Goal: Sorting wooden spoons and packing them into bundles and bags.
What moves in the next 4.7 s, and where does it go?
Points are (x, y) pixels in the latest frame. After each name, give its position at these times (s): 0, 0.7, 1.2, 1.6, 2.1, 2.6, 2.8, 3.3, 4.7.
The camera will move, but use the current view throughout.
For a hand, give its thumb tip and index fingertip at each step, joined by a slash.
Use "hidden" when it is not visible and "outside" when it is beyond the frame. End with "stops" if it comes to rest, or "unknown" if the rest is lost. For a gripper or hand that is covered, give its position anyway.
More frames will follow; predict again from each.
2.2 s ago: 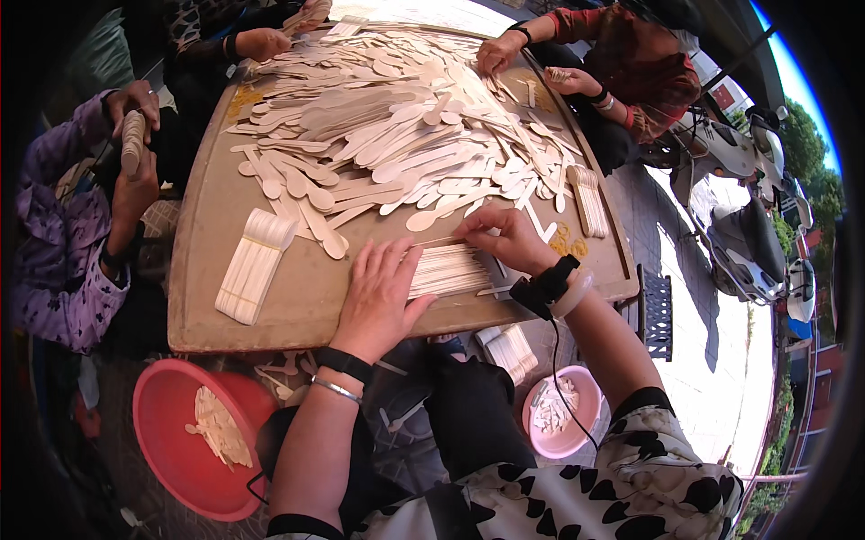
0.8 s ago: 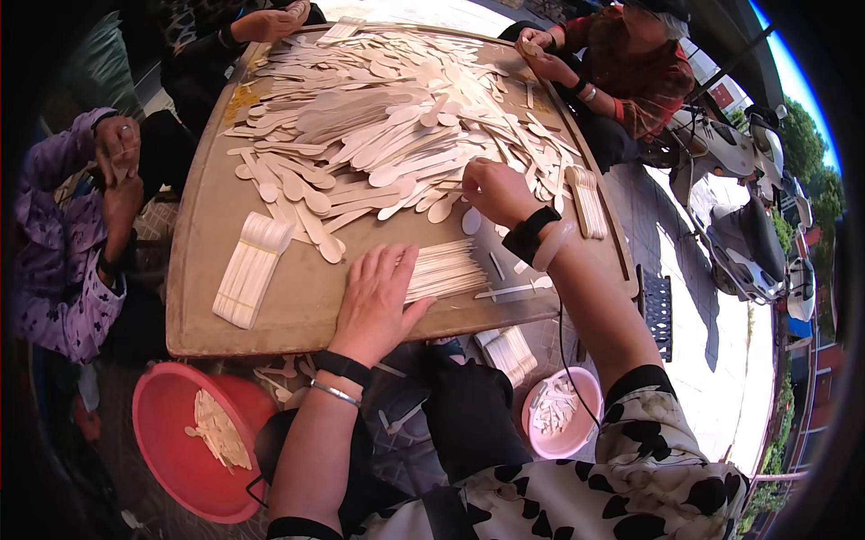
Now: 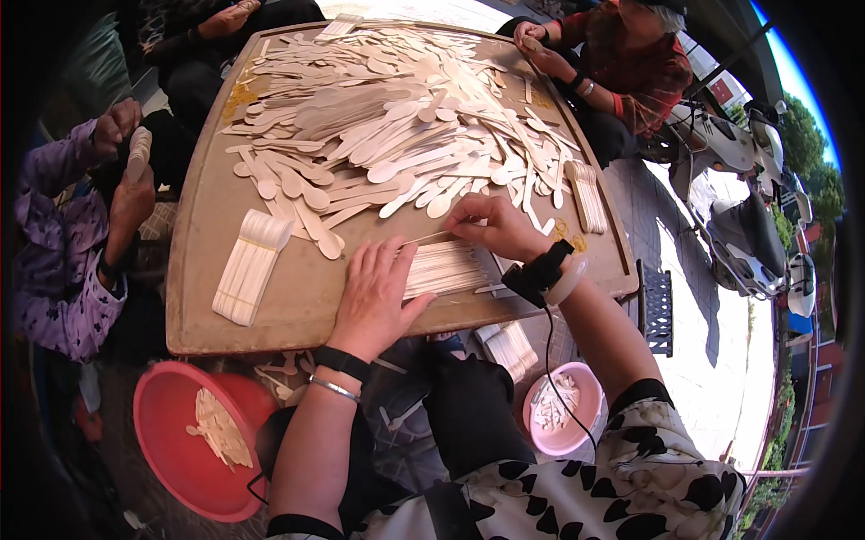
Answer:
wooden spoon: (445, 200) (433, 190) (408, 242) hidden hidden hidden hidden hidden hidden
wooden spoon: hidden hidden (470, 171) (462, 172) (445, 196) (429, 236) hidden hidden hidden
right hand: (457, 231)/(450, 226) (453, 193)/(454, 191) (409, 234)/(403, 232) (476, 180)/(474, 173) (483, 195)/(473, 194) (448, 224)/(440, 226) (467, 207)/(452, 211) (493, 203)/(460, 198) (460, 287)/(439, 235)

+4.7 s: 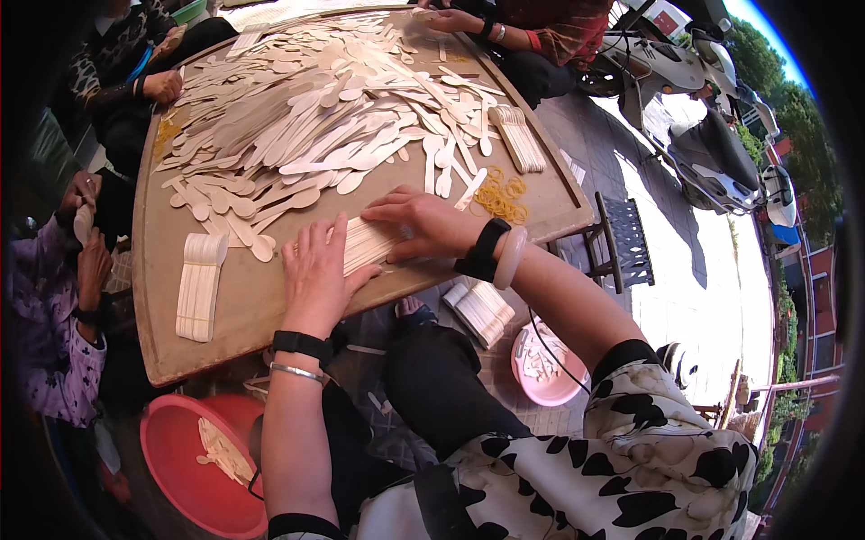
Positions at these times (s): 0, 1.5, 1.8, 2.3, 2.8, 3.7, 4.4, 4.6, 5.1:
bundle of wooden spoons: (362, 242) hidden hidden (361, 228) (413, 295) (477, 358) (479, 360) (476, 356) (469, 346)
yellow rubber band: hidden (498, 188) (502, 178) (499, 202) (495, 271) (498, 305) (520, 335) (528, 346) (546, 371)
right hand: (397, 257)/(365, 212) (501, 186)/(504, 183) (507, 176)/(512, 176) (505, 200)/(501, 193) (500, 270)/(514, 275) (507, 316)/(485, 293) (507, 382)/(495, 368) (504, 402)/(495, 409) (566, 338)/(543, 331)

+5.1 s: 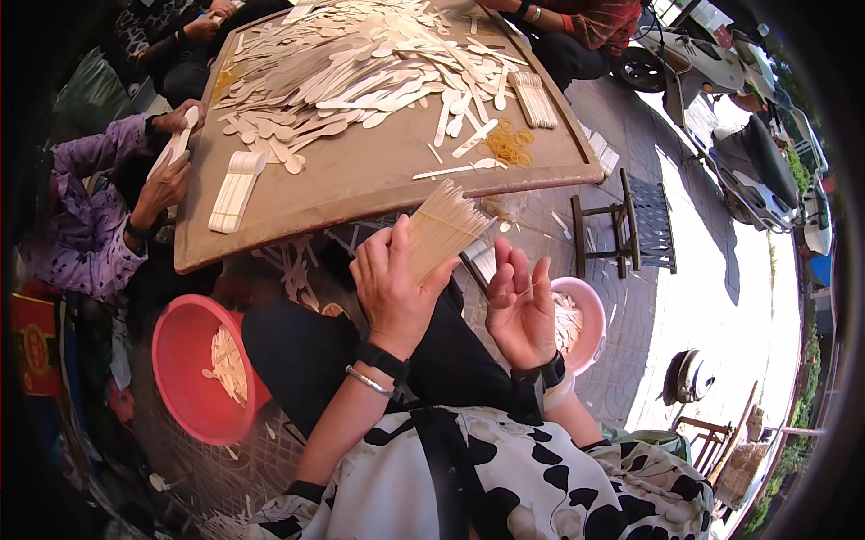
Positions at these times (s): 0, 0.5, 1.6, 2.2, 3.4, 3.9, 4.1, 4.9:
bundle of wooden spoons: (437, 234) (431, 237) (449, 240) (378, 122) (361, 133) (362, 129) (371, 136) (361, 168)
yellow rubber band: (523, 292) (503, 259) (464, 230) (377, 111) (361, 151) (361, 153) (363, 155) hidden
left hand: (454, 259)/(406, 217) (442, 261)/(399, 220) (459, 271)/(419, 222) (363, 138)/(358, 118) (345, 155)/(348, 144) (346, 159)/(350, 151) (357, 176)/(355, 151) (372, 210)/(335, 159)
right hand: (548, 264)/(520, 247) (521, 234)/(489, 230) (449, 191)/(443, 204) (393, 110)/(385, 105) (362, 149)/(356, 145) (366, 153)/(361, 153) (371, 158)/(374, 168) (380, 195)/(356, 143)

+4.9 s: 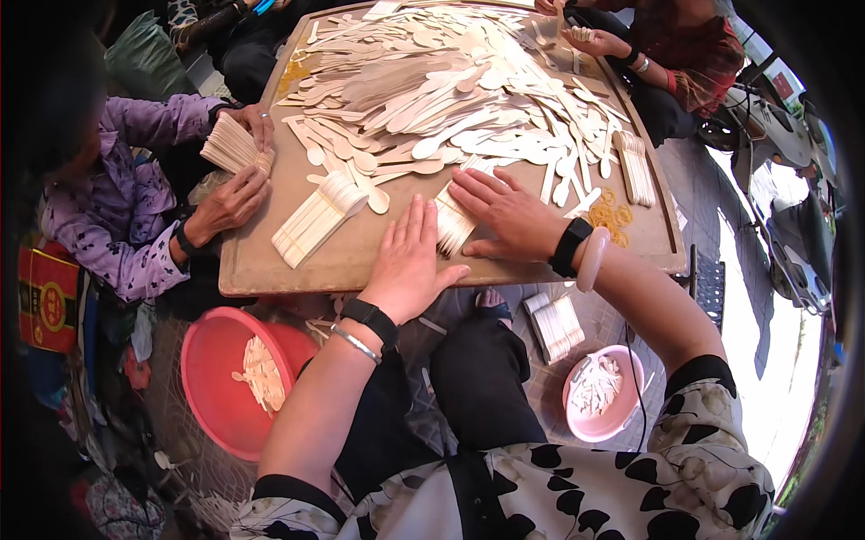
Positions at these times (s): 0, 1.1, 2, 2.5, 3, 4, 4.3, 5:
bundle of wooden spoons: (456, 216) (452, 200) (468, 184) (475, 195) (477, 196) (467, 203) (466, 204) (473, 212)
left hand: (461, 267)/(429, 199) (452, 241)/(433, 179) (477, 194)/(463, 168) (470, 188)/(458, 154) (464, 221)/(453, 165) (459, 244)/(448, 173) (464, 246)/(448, 176) (459, 232)/(444, 170)
right hand: (471, 250)/(453, 184) (472, 237)/(460, 177) (394, 135)/(381, 89) (418, 142)/(417, 113) (499, 225)/(504, 163) (484, 226)/(501, 171) (483, 236)/(494, 176) (511, 219)/(515, 169)

